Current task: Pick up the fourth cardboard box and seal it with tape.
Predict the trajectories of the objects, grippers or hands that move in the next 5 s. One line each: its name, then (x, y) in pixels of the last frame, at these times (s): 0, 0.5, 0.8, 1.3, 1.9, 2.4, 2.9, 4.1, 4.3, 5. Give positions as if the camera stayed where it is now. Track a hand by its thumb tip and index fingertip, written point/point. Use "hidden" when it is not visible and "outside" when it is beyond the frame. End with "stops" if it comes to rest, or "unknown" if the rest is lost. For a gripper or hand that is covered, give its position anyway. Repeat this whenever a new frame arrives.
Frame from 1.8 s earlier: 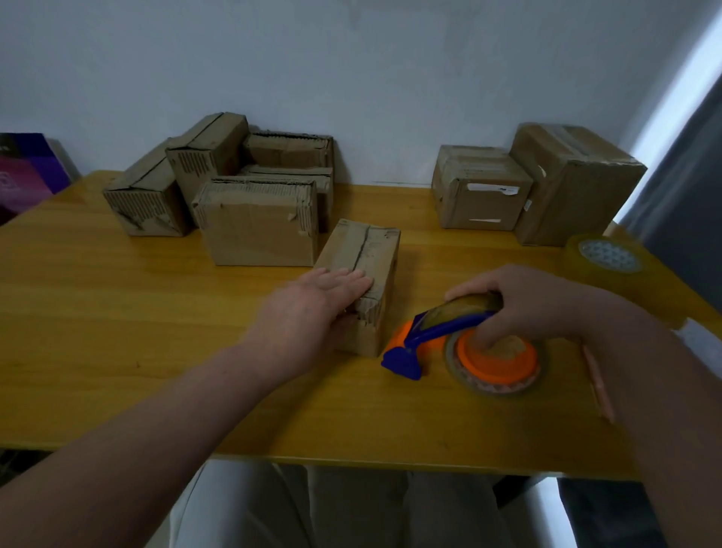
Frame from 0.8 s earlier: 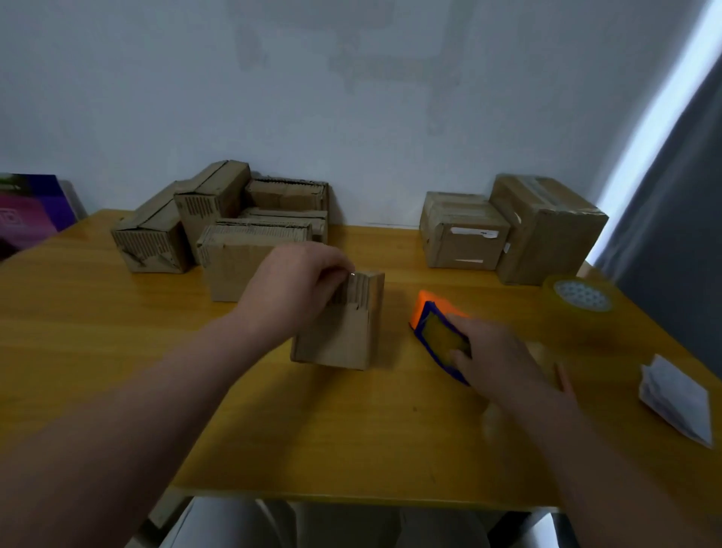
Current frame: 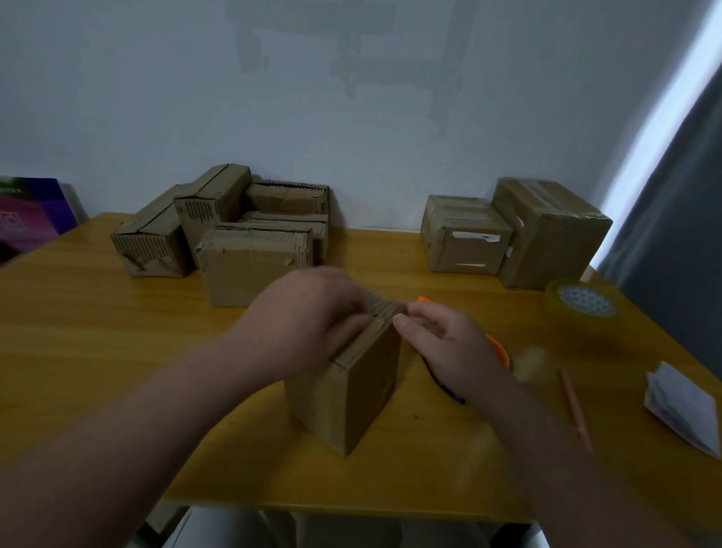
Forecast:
left hand: (376, 309)/(374, 302) (362, 333)/(377, 320) (360, 334)/(374, 322) (362, 335)/(376, 324) (358, 324)/(377, 314) (344, 312)/(333, 272) (341, 311)/(352, 272) (354, 320)/(363, 315) (369, 344)/(364, 320) (362, 371)/(357, 332)
right hand: (393, 318)/(384, 309) (402, 335)/(395, 312) (392, 320)/(390, 302) (387, 295)/(384, 328) (420, 277)/(408, 310) (359, 315)/(353, 296) (360, 313)/(359, 289) (345, 278)/(342, 271) (355, 274)/(349, 263) (359, 382)/(364, 282)

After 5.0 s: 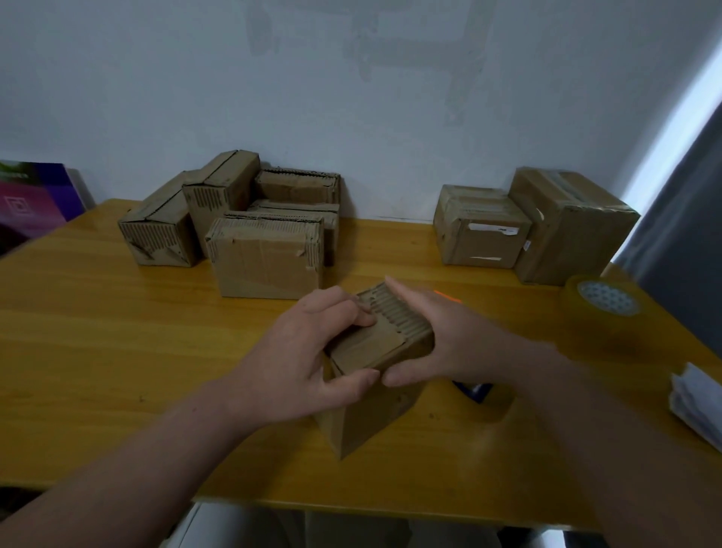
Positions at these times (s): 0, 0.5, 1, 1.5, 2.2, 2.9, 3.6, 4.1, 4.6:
small cardboard box: (370, 371) (368, 375) (373, 377) (358, 355) (373, 326) (372, 343) (368, 342) (374, 335) (371, 327)
orange and blue tape dispenser: (474, 356) (474, 356) (474, 356) (474, 356) (474, 356) (470, 341) (477, 337) (497, 306) (494, 308)
left hand: (381, 371)/(375, 330) (381, 373)/(372, 335) (376, 369)/(372, 327) (344, 314)/(341, 289) (323, 311)/(325, 284) (387, 330)/(385, 286) (385, 372)/(404, 306) (385, 362)/(407, 301) (363, 244)/(365, 252)
right hand: (377, 382)/(380, 276) (382, 398)/(361, 270) (388, 408)/(370, 288) (413, 338)/(410, 311) (410, 328)/(429, 286) (437, 359)/(455, 325) (475, 329)/(473, 301) (504, 291)/(517, 273) (495, 341)/(500, 266)

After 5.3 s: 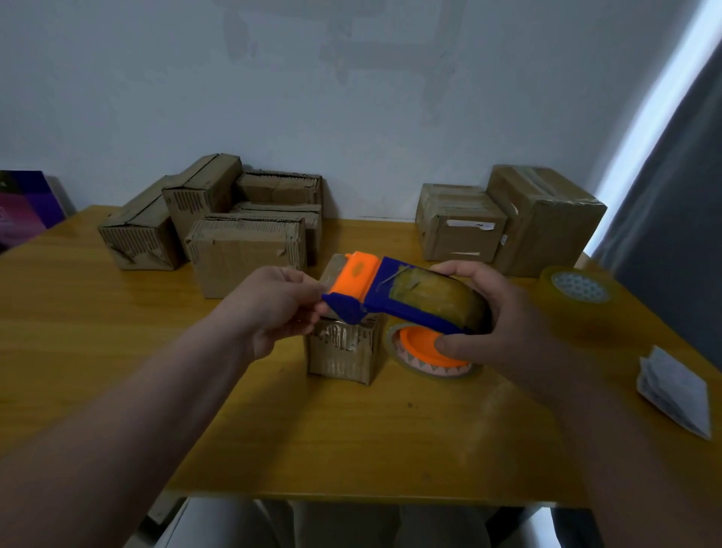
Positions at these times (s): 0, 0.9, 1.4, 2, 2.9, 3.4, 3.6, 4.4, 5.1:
small cardboard box: (344, 328) (344, 328) (344, 328) (344, 328) (347, 312) stops
orange and blue tape dispenser: (415, 311) (480, 334) (456, 346) (445, 353) (441, 356) (443, 358) (469, 352) (445, 350) (443, 344)
left hand: (327, 295)/(334, 300) (294, 299)/(286, 317) (299, 313)/(301, 331) (301, 335)/(292, 286) (363, 345)/(384, 283) (352, 349)/(377, 295) (345, 343)/(373, 297) (351, 333)/(378, 292) (353, 326)/(378, 287)
right hand: (430, 356)/(427, 271) (513, 368)/(478, 291) (461, 373)/(450, 310) (460, 377)/(446, 317) (449, 380)/(447, 320) (439, 378)/(442, 318) (472, 380)/(467, 303) (431, 348)/(414, 291) (421, 333)/(412, 295)

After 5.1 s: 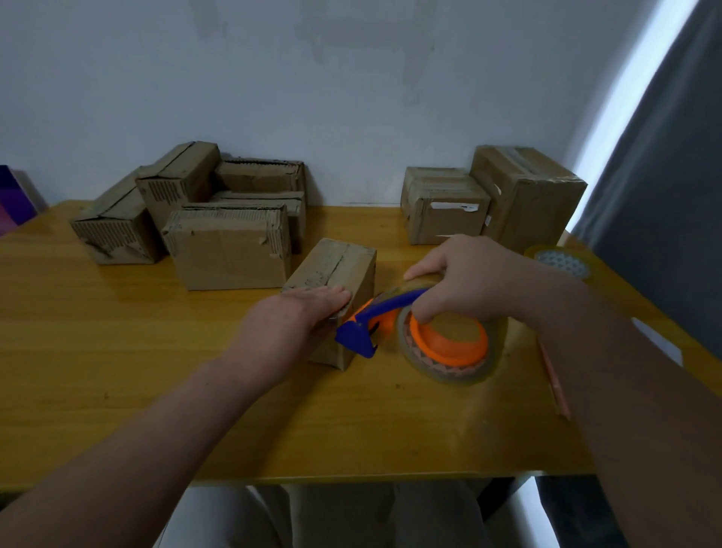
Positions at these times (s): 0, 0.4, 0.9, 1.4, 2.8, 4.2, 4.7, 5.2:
small cardboard box: (332, 297) (332, 298) (333, 297) (333, 299) (313, 322) (345, 327) stops
orange and blue tape dispenser: (426, 323) (432, 333) (436, 333) (444, 372) (436, 312) stops
left hand: (337, 310)/(361, 270) (334, 319)/(363, 274) (341, 351)/(363, 279) (356, 365)/(363, 278) (325, 246)/(322, 239) (343, 296)/(358, 291) (344, 296)/(360, 288) (344, 268)/(361, 239)
right hand: (404, 313)/(395, 277) (402, 315)/(420, 310) (399, 312)/(437, 306) (389, 344)/(415, 318) (349, 297)/(345, 248) (375, 273)/(378, 276) (385, 242)/(393, 259) (360, 262)/(361, 228)

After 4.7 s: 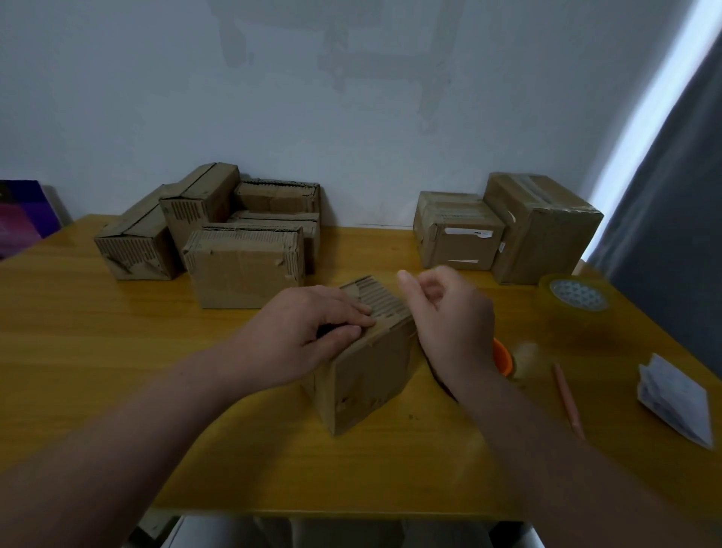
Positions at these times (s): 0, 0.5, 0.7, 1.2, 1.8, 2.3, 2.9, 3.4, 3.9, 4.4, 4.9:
small cardboard box: (361, 356) (356, 354) (354, 356) (354, 355) (348, 350) (354, 350) (349, 352) (358, 361) (372, 375) (331, 359) (381, 213)
left hand: (363, 327)/(378, 318) (361, 296)/(379, 267) (359, 299)/(377, 269) (366, 307)/(376, 296) (369, 331)/(367, 308) (361, 351)/(367, 303) (364, 354)/(365, 316) (363, 352)/(363, 318) (360, 350)/(360, 314) (306, 360)/(308, 274) (300, 285)/(299, 243)
right hand: (403, 272)/(410, 289) (377, 290)/(379, 256) (376, 291)/(379, 258) (375, 254)/(394, 259) (391, 262)/(392, 283) (363, 367)/(381, 271) (379, 389)/(364, 269) (377, 397)/(359, 289) (401, 341)/(403, 332) (358, 371)/(362, 272) (389, 254)/(392, 168)

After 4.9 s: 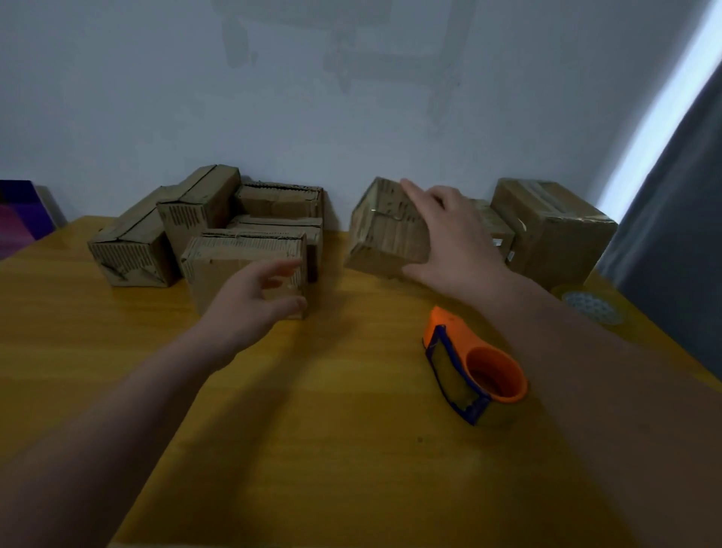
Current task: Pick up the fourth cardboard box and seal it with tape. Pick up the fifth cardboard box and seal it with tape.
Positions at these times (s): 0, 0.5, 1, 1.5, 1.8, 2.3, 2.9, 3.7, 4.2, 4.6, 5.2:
small cardboard box: (397, 229) (464, 257) (456, 253) (466, 253) (488, 259) (488, 259) (488, 259) (488, 259) hidden hidden hidden
orange and blue tape dispenser: (472, 365) (472, 365) (472, 365) (472, 365) (472, 365) (462, 342) (410, 263) (410, 280) (426, 291) (415, 299) (412, 299)
rectangular cardboard box with worn edges: (241, 273) (241, 273) (248, 268) (247, 272) (282, 297) (330, 334) (373, 372) stops
left hand: (305, 299)/(304, 254) (336, 280)/(342, 252) (305, 252)/(310, 233) (302, 278)/(299, 232) (335, 301)/(341, 254) (358, 329)/(342, 274) (358, 365)/(366, 303) (313, 250)/(331, 288) (293, 289)/(298, 292) (291, 301)/(291, 312) (312, 329)/(313, 347)
right hand: (399, 267)/(404, 176) (465, 280)/(446, 222) (452, 270)/(421, 233) (447, 277)/(435, 232) (438, 293)/(446, 295) (470, 340)/(463, 298) (408, 284)/(415, 214) (428, 302)/(403, 233) (445, 301)/(399, 240) (415, 289)/(371, 250) (414, 289)/(372, 251)

